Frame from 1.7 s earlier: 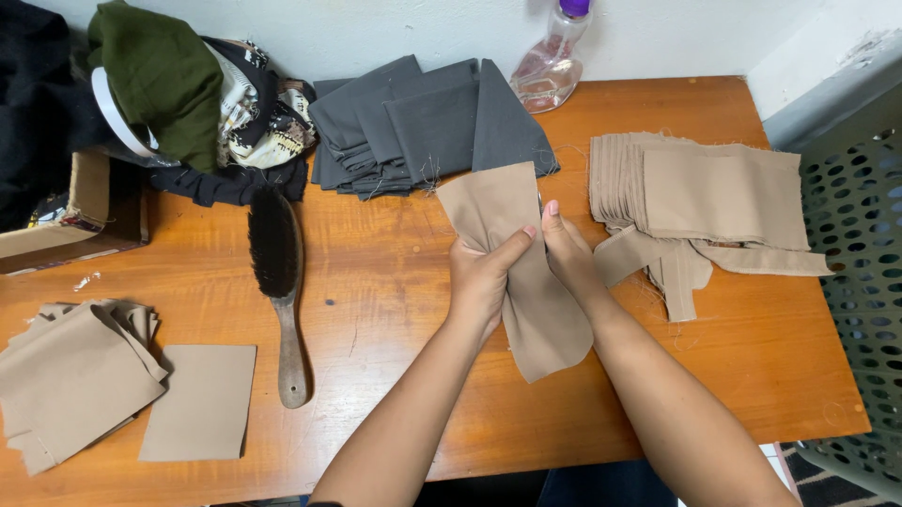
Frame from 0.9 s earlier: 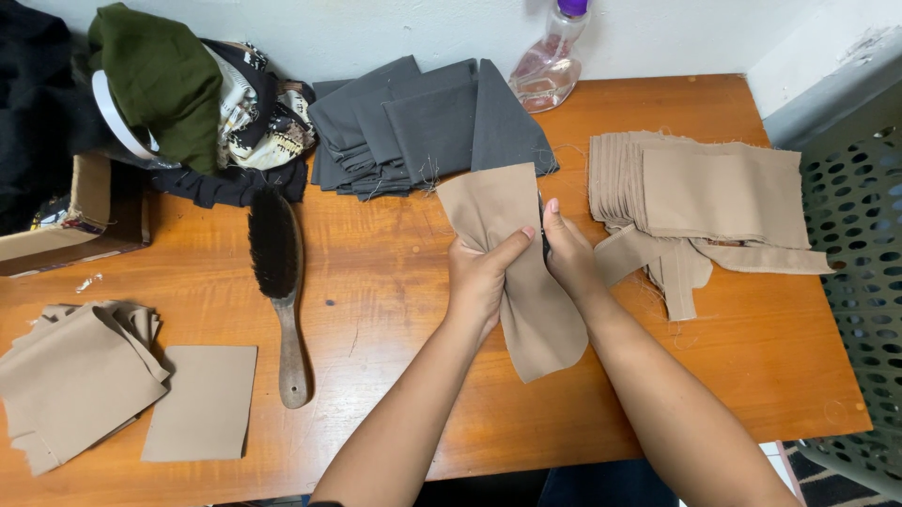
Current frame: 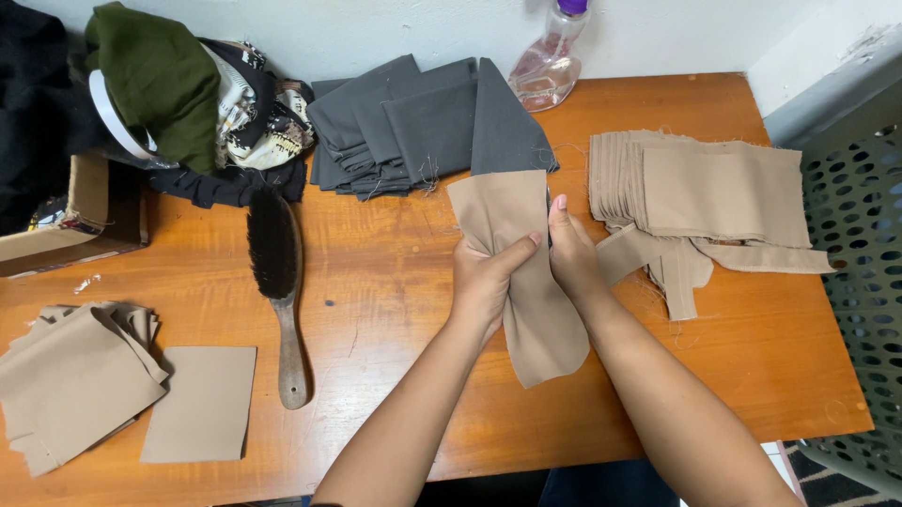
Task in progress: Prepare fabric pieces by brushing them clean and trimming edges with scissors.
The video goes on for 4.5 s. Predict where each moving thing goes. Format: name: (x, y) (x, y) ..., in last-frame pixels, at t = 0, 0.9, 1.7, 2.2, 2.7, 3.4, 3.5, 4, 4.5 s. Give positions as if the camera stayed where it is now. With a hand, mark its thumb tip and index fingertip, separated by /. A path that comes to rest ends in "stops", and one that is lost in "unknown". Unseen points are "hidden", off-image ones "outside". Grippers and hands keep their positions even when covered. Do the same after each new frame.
tan fabric piece: (526, 279) (527, 281) (529, 282) (530, 283) (527, 283) (532, 284) (532, 285) (527, 282) (497, 290)
left hand: (547, 236)/(520, 216) (546, 239)/(521, 217) (549, 241)/(523, 218) (551, 242)/(527, 219) (546, 243)/(523, 218) (552, 249)/(531, 221) (549, 248)/(528, 219) (545, 244)/(522, 218) (490, 202)/(475, 192)
right hand: (575, 200)/(538, 228) (572, 193)/(530, 222) (587, 200)/(551, 226) (585, 192)/(545, 216) (586, 197)/(542, 217) (593, 198)/(547, 210) (591, 196)/(542, 212) (599, 190)/(542, 208) (511, 232)/(518, 232)

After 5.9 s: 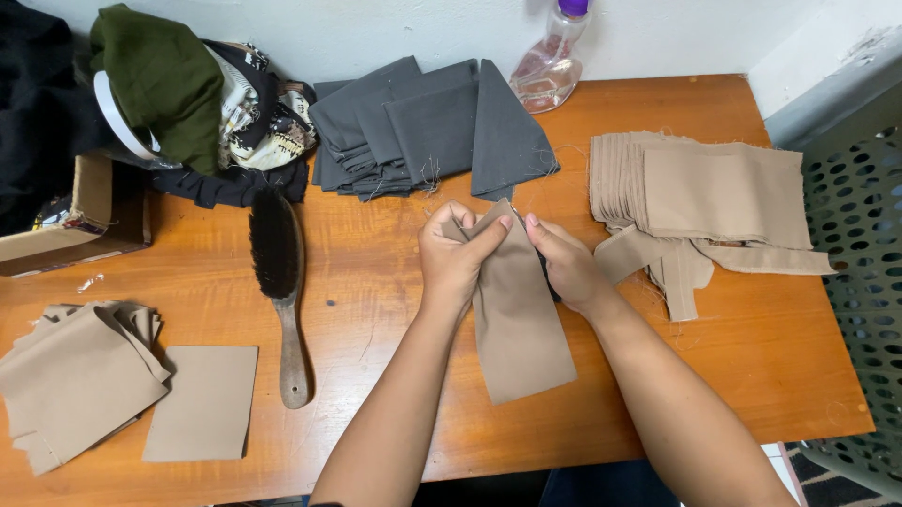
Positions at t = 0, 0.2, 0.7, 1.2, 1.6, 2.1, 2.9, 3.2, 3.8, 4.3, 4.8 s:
tan fabric piece: (513, 299) (514, 299) (514, 300) (518, 301) (522, 303) (531, 305) stops
black thread snips: (537, 252) (538, 253) (537, 253) (539, 248) (543, 247) (534, 224) (532, 221) (532, 220) (534, 222) (534, 222) (538, 229)
left hand: (506, 222)/(471, 233) (505, 221)/(470, 230) (508, 222)/(474, 232) (514, 220)/(483, 190) (522, 224)/(491, 194) (522, 221)/(493, 199) stops
right hand: (531, 219)/(506, 236) (533, 221)/(507, 239) (535, 221)/(504, 240) (542, 211)/(513, 234) (540, 205)/(515, 233) (541, 206)/(513, 234) (540, 197)/(511, 236) (542, 198)/(512, 235) (542, 201)/(510, 234) (540, 197)/(508, 235) (545, 192)/(520, 238)

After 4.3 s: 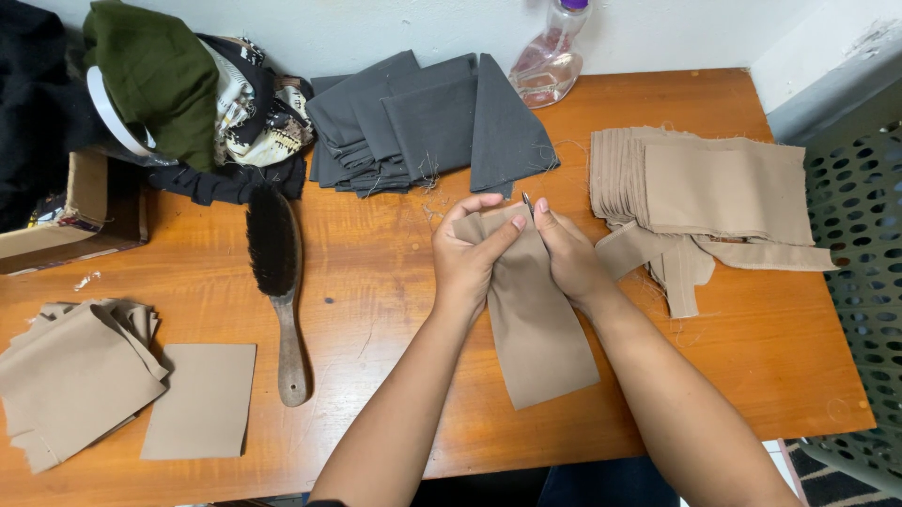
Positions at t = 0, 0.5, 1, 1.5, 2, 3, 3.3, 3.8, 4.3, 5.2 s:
tan fabric piece: (533, 303) (533, 303) (509, 278) (516, 279) (522, 286) (453, 210) (449, 201) (447, 202) (445, 201) (454, 205)
black thread snips: (534, 218) (537, 225) (545, 227) (578, 225) (574, 220) (564, 231) stops
left hand: (523, 219)/(498, 197) (524, 218)/(499, 196) (447, 182)/(458, 165) (499, 214)/(495, 210) (507, 215)/(514, 201) (546, 250)/(529, 197) (479, 195)/(480, 168) (491, 203)/(476, 169) (493, 208)/(476, 170) (510, 217)/(491, 186)
right hand: (540, 193)/(508, 232) (545, 187)/(519, 234) (505, 247)/(540, 235) (555, 203)/(576, 217) (532, 218)/(572, 217) (526, 218)/(568, 223) (523, 217)/(566, 224) (526, 215)/(567, 225) (539, 203)/(573, 219) (536, 205)/(575, 223)

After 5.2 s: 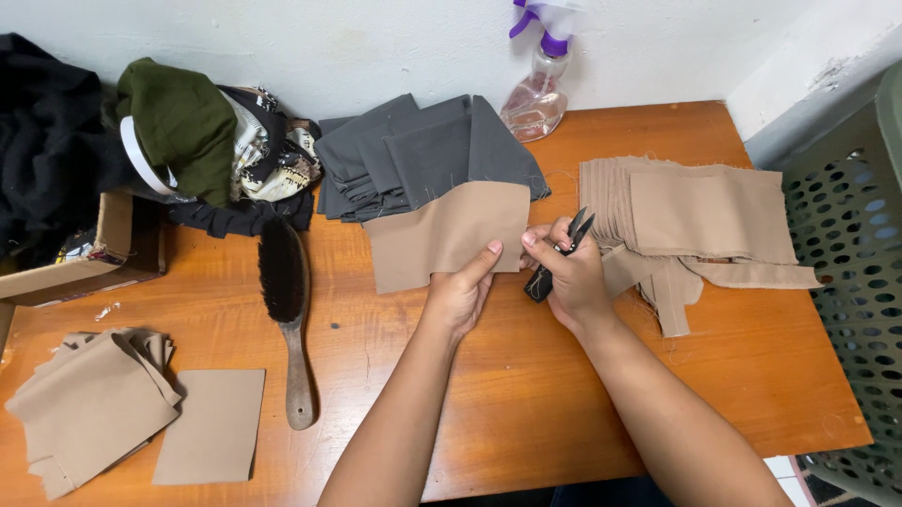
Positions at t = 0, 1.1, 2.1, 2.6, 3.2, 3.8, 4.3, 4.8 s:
black thread snips: (560, 253) (558, 252) (547, 258) (528, 279) (524, 284) stops
left hand: (503, 244)/(485, 215) (497, 245)/(479, 209) (481, 234)/(464, 202) (494, 252)/(490, 228) (509, 241)/(511, 220) (518, 251)/(506, 214) stops
right hand: (527, 233)/(565, 248) (524, 236)/(560, 246) (507, 253)/(547, 253) (532, 232)/(515, 268) (522, 238)/(513, 275) stops

